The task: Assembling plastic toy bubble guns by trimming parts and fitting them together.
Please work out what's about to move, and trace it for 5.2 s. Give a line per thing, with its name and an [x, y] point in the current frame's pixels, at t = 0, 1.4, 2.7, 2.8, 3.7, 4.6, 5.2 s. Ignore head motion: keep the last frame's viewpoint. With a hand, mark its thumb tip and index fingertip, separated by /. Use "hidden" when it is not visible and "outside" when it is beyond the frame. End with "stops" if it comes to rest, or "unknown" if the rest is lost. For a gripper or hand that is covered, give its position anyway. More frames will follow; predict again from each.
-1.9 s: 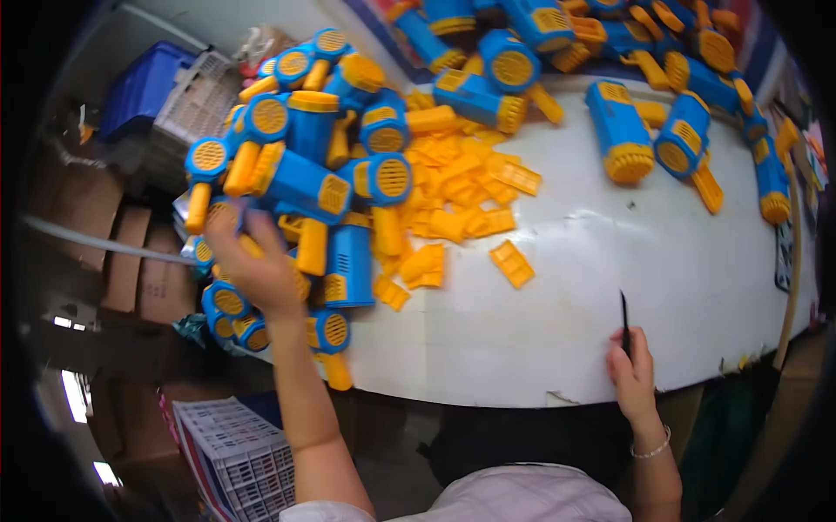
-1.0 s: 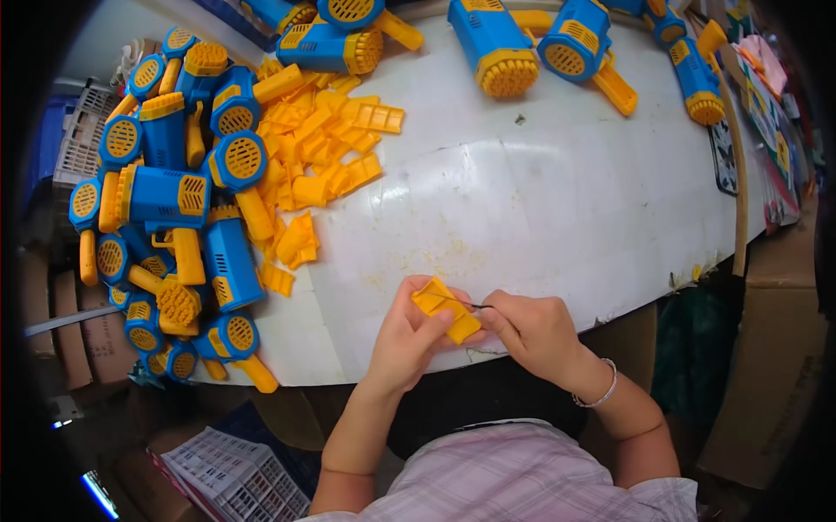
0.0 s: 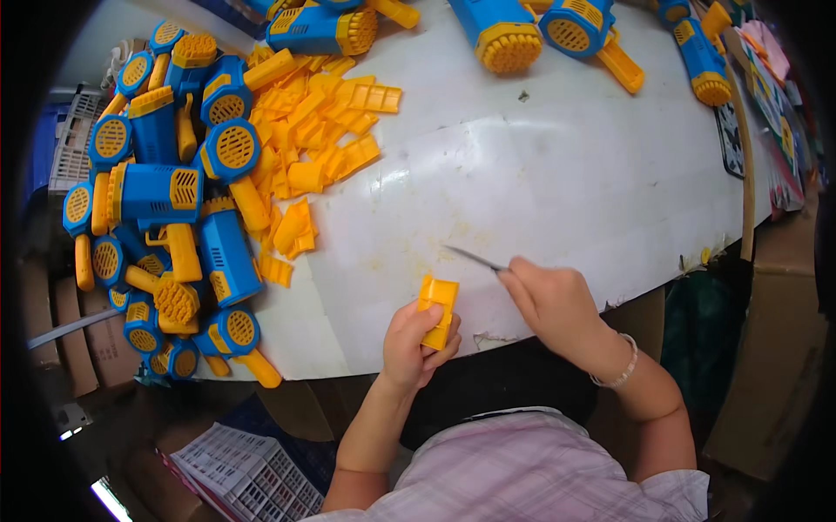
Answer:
black trimming knife: [498, 269] [475, 310] [524, 252] [517, 266] [489, 289] [510, 255] [479, 290]
yellow plastic handle cover: [436, 312] [447, 310] [456, 316] [451, 295] [479, 293] [463, 305] [464, 294]
left hand: [437, 305]/[447, 322] [435, 305]/[440, 326] [464, 309]/[472, 294] [458, 288]/[455, 278] [481, 293]/[471, 295] [456, 299]/[455, 293] [454, 291]/[453, 291]
right hand: [494, 292]/[514, 298] [491, 310]/[511, 312] [496, 279]/[495, 272] [497, 290]/[495, 276] [494, 306]/[508, 303] [508, 285]/[520, 291] [492, 300]/[509, 304]

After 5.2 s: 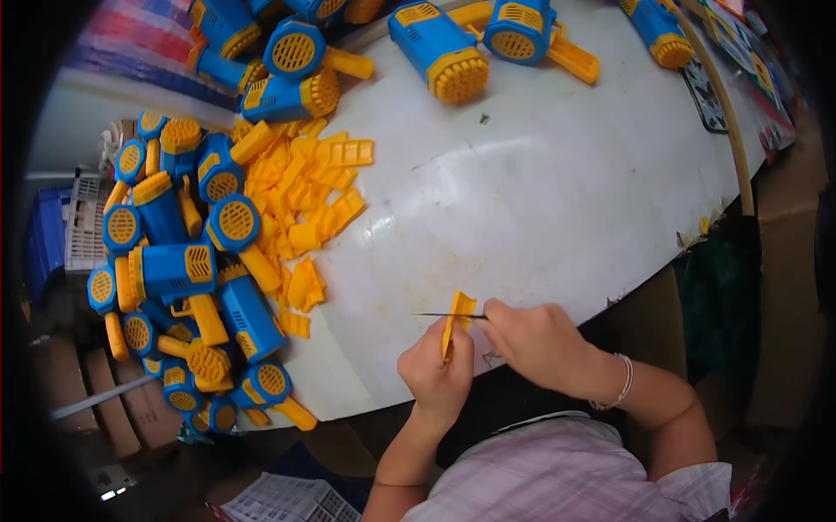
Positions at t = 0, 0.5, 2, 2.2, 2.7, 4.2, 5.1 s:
black trimming knife: [475, 316] [498, 273] [521, 210] [509, 57] [569, 118] hidden [539, 281]
yellow plastic handle cover: [456, 324] [457, 326] [453, 326] [410, 319] [459, 293] [523, 310] [403, 298]
blue and yellow bubble gun: [519, 29] [519, 29] [519, 29] [524, 18] [547, 79] [495, 234] [365, 193]
left hand: [452, 322]/[452, 321] [456, 324]/[454, 317] [454, 323]/[464, 317] [415, 321]/[422, 304] [446, 295]/[451, 274] [505, 319]/[512, 303] [378, 292]/[369, 265]
right hand: [489, 323]/[507, 323] [500, 309]/[514, 311] [480, 243]/[478, 246] [505, 64]/[512, 40] [546, 152]/[558, 148] [510, 341]/[513, 303] [505, 307]/[506, 288]

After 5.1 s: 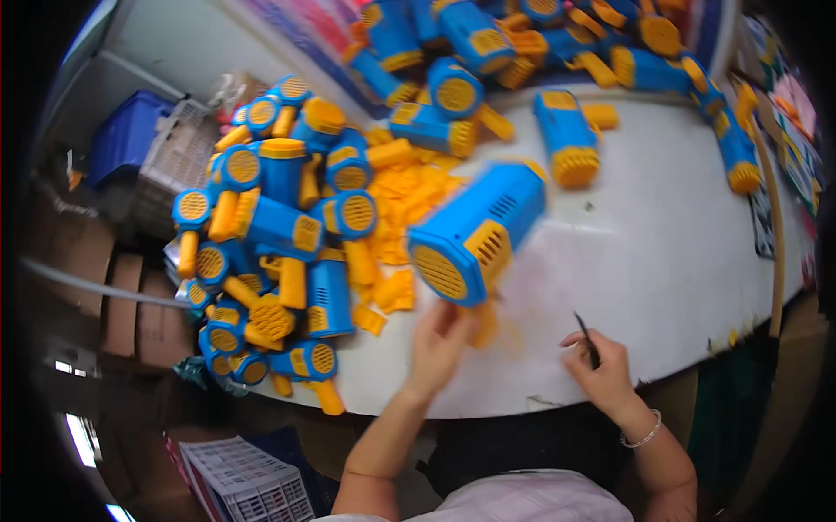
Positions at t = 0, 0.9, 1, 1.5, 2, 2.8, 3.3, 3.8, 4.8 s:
black trimming knife: [589, 343] [406, 213] [406, 216] [434, 249] [493, 227] [623, 284] [627, 294] [611, 315] [556, 336]
yellow plastic handle cover: [483, 324] [225, 143] [227, 144] [253, 151] stops
blue and yellow bubble gun: [478, 231] [255, 109] [240, 116] [287, 119] stops
blue and yellow bubble gun: [431, 129] [431, 129] [431, 129] [431, 129] [431, 129] [423, 126] [475, 165] [532, 244] [532, 244]
heap of yellow plastic covers: [405, 209] [413, 222] [411, 221] [411, 254] [421, 255] [424, 276] stops
left hand: [466, 313]/[464, 289] [234, 159]/[231, 135] [235, 149]/[227, 134] [388, 211]/[386, 186] [417, 181]/[406, 160] [435, 143]/[432, 116] [468, 197]/[457, 141] [496, 215]/[503, 213] [510, 394]/[519, 382]
right hand: [557, 357]/[561, 343] [378, 198]/[376, 182] [384, 202]/[380, 183] [425, 247]/[411, 236] [486, 218]/[472, 223] [618, 290]/[612, 285] [622, 312]/[614, 295] [601, 342]/[594, 320] [540, 373]/[538, 351]

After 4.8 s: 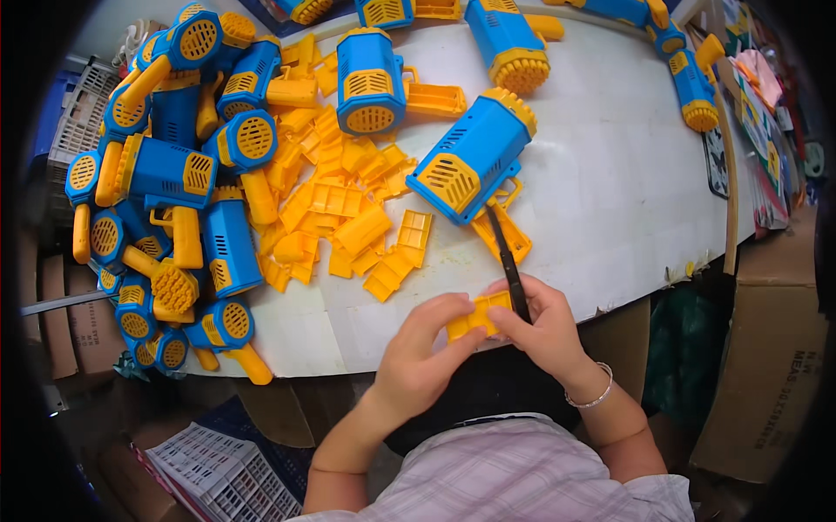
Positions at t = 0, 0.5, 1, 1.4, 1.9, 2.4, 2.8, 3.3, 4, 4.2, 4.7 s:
black trimming knife: [509, 265] [488, 294] [480, 294] [472, 327] [480, 331] [470, 314] [471, 311] [484, 295] [455, 311] [479, 272] [497, 282]
yellow plastic handle cover: [478, 317] [449, 320] [457, 347] [428, 330] [429, 338] [428, 331] [427, 328] [426, 331] [431, 325] [433, 325] [452, 319]
left hand: [462, 339]/[473, 324] [456, 318]/[462, 307] [449, 330]/[460, 343] [429, 325]/[443, 338] [432, 330]/[444, 347] [426, 326]/[437, 347] [424, 325]/[435, 345] [425, 318]/[431, 342] [428, 320]/[437, 338] [432, 320]/[447, 332] [461, 334]/[456, 327]
right hand: [495, 310]/[489, 285] [452, 338]/[468, 311] [493, 309]/[506, 307] [486, 340]/[509, 341] [479, 325]/[504, 327] [476, 329]/[501, 331] [476, 325]/[501, 327] [483, 305]/[505, 308] [478, 309]/[502, 313] [483, 296]/[488, 290] [478, 303]/[479, 290]

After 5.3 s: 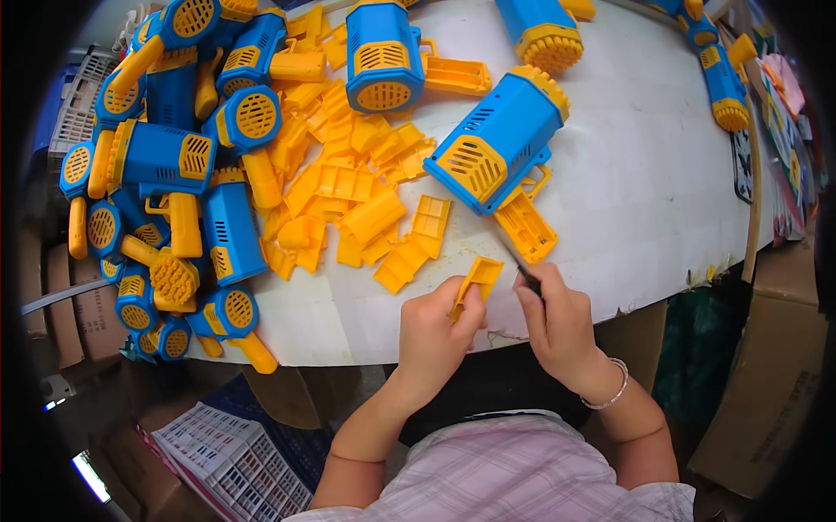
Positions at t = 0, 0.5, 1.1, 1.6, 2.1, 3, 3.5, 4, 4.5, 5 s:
black trimming knife: [525, 273] [493, 284] [486, 304] [507, 255] [487, 303] [581, 189] [530, 226] [528, 264] [518, 297] [539, 312]
blue and yellow bubble gun: [498, 140] [498, 140] [498, 140] [498, 140] [498, 140] [498, 140] [495, 165] [499, 196] [481, 215] [491, 215]
yellow plastic handle cover: [475, 287] [473, 303] [474, 305] [461, 305] [461, 310] [463, 286] [487, 271] [509, 290] [508, 309] [517, 309]
left hand: [476, 291]/[476, 297] [469, 312]/[469, 309] [466, 314]/[467, 309] [462, 312]/[460, 309] [460, 310]/[458, 311] [469, 284]/[480, 277] [470, 262]/[470, 248] [502, 291]/[490, 260] [495, 307]/[500, 279] [506, 308]/[510, 278]
right hand: [514, 293]/[519, 277] [510, 298]/[527, 301] [506, 312]/[526, 314] [503, 297]/[524, 299] [501, 310]/[521, 311] [556, 210]/[562, 204] [512, 259]/[507, 251] [494, 331]/[504, 277] [499, 336]/[508, 293] [508, 344]/[517, 293]

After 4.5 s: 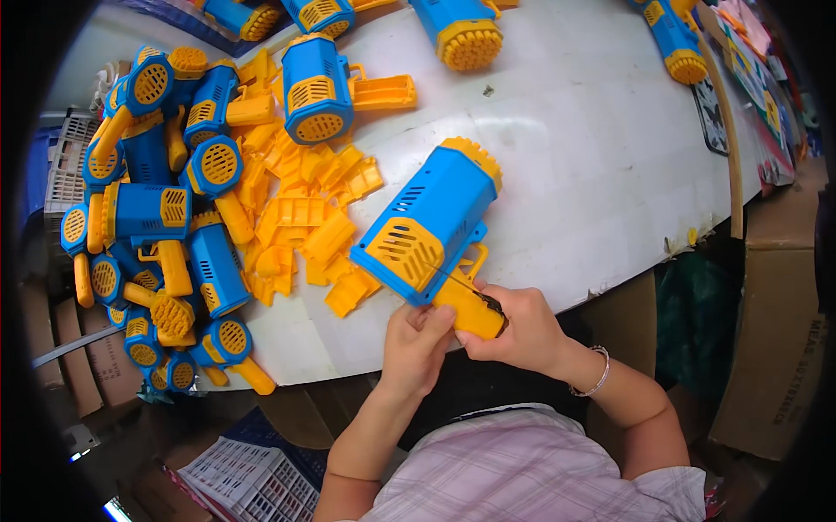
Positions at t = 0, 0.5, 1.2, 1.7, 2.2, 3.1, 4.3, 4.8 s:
black trimming knife: [478, 295] [502, 307] [547, 248] [526, 241] [502, 241] [461, 293] [447, 307] [456, 293]
blue and yellow bubble gun: [428, 222] [439, 219] [197, 115] [262, 67] stops
yellow plastic handle cover: [468, 308] [476, 307] [215, 222] [207, 97] stops
yellow plastic handle cover: hidden hidden hidden hidden [351, 216] [430, 296] [434, 308] [430, 307]
left hand: [450, 308]/[458, 279] [461, 307]/[467, 277] [241, 197]/[212, 178] [258, 103]/[256, 83] [376, 200]/[369, 182] [429, 293]/[448, 297] [435, 312]/[436, 312] [431, 309]/[433, 311]
right hand: [464, 335]/[469, 292] [472, 342]/[479, 291] [531, 275]/[517, 276] [512, 265]/[506, 261] [503, 263]/[494, 258] [472, 302]/[479, 294] [465, 302]/[483, 301] [460, 303]/[478, 304]

